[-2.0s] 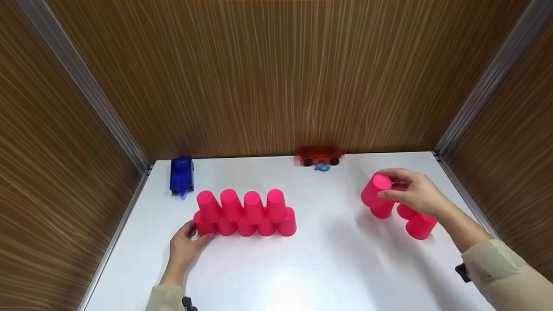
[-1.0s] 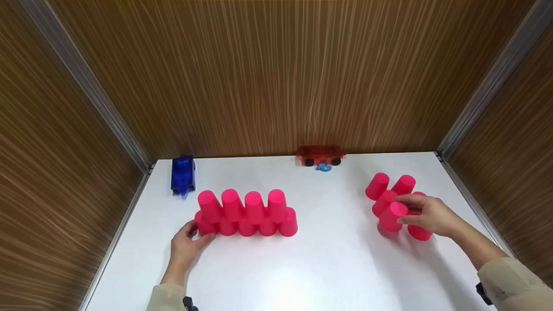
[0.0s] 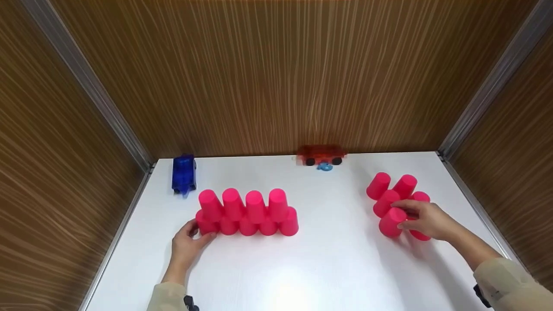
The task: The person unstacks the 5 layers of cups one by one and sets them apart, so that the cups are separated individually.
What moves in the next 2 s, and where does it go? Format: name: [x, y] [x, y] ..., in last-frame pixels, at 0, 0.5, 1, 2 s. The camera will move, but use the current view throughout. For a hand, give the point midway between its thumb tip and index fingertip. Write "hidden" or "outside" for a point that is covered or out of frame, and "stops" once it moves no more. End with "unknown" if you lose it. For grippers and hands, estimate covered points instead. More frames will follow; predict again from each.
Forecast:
pink plastic cup: [392, 222] [393, 224] [393, 224] [385, 231]
right hand: [399, 214] [398, 216] [400, 215] [320, 184]

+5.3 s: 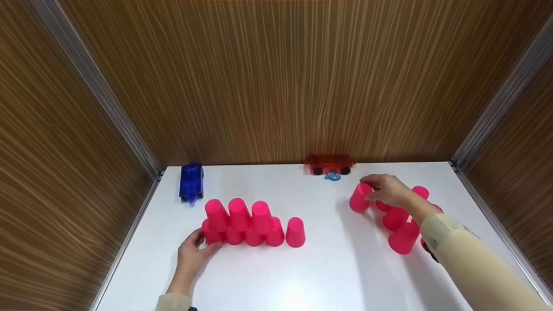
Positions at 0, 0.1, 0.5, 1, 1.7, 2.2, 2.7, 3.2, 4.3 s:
pink plastic cup: [262, 217] [262, 217] [262, 217] [262, 217] [262, 217] [262, 217] [262, 217] [262, 215] [342, 199]
right hand: [366, 188] [367, 188] [366, 190] [366, 190] [334, 185] [283, 202] [265, 205] [263, 207] [349, 192]

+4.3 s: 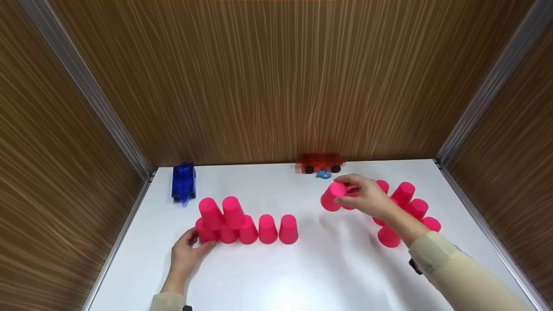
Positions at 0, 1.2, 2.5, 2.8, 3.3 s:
pink plastic cup: [333, 196] [355, 209] stops
right hand: [339, 188] [361, 199] [360, 202] [360, 202] [345, 187]

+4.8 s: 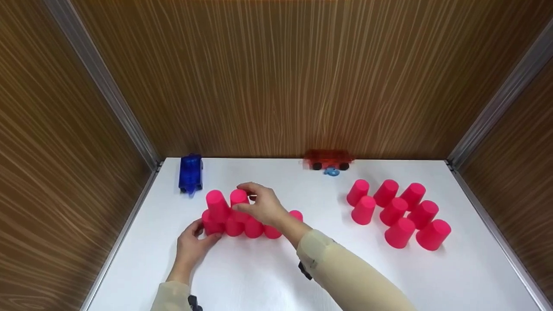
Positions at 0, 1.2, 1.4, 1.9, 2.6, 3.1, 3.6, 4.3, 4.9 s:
pink plastic cup: [239, 205] [333, 199] [348, 205] [363, 223] [368, 229] [369, 230] [369, 231] [364, 230] [364, 230]
right hand: [241, 195] [338, 187] [352, 194] [367, 211] [373, 217] [373, 219] [372, 219] [376, 210] [319, 188]

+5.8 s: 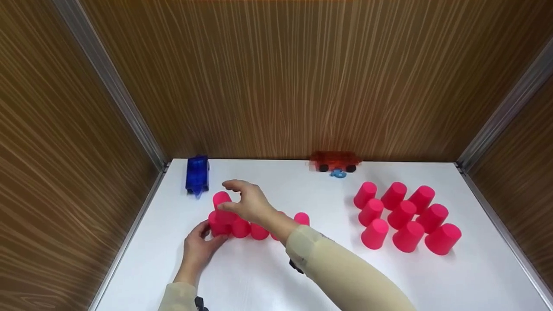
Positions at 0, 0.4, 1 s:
pink plastic cup: [224, 207] [223, 208] [261, 188]
right hand: [226, 193] [223, 197] [265, 177]

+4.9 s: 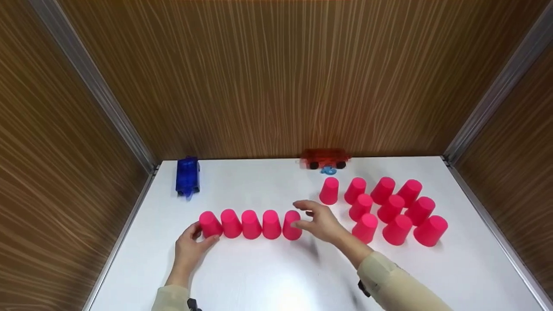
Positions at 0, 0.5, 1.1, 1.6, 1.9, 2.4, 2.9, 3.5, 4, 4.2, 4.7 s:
pink plastic cup: [292, 225] [292, 225] [295, 231] [308, 229] [322, 215] [332, 206] stops
right hand: [296, 211] [295, 215] [299, 221] [313, 219] [327, 206] [338, 197] [338, 197] [336, 199] [337, 199] [338, 198] [326, 186]

